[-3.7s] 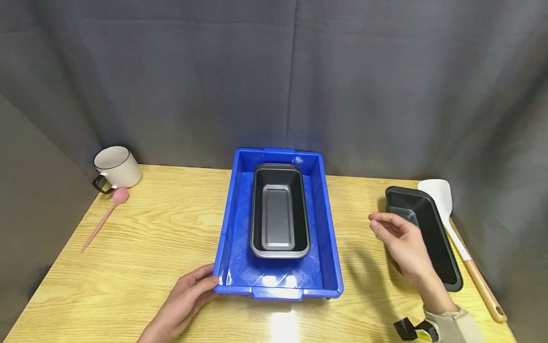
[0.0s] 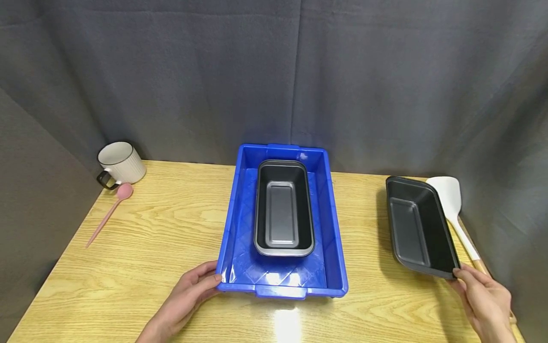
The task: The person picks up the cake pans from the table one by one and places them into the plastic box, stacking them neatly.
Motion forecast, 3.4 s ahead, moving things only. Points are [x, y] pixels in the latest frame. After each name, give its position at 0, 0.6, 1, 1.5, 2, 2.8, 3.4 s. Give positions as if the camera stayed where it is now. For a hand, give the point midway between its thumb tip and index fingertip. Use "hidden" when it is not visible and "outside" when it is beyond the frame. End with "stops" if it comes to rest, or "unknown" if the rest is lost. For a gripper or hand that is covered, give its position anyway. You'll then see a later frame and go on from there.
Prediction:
black rectangular cake pan: [420, 227] [410, 204] [389, 183] [356, 171] [325, 183] [292, 196] [281, 204]
right hand: [445, 262] [434, 240] [419, 216] [388, 203] [361, 211] [328, 216] [309, 232]

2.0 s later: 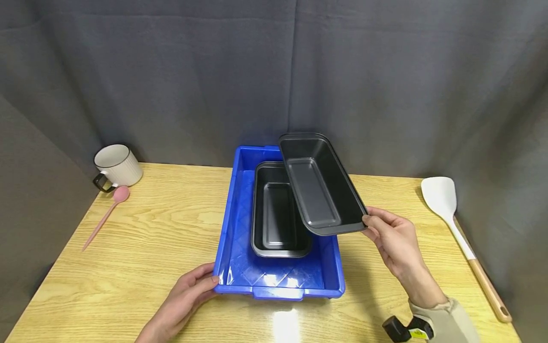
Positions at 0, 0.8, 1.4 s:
black rectangular cake pan: [322, 184] [289, 197] [278, 205]
right hand: [358, 211] [325, 217] [307, 233]

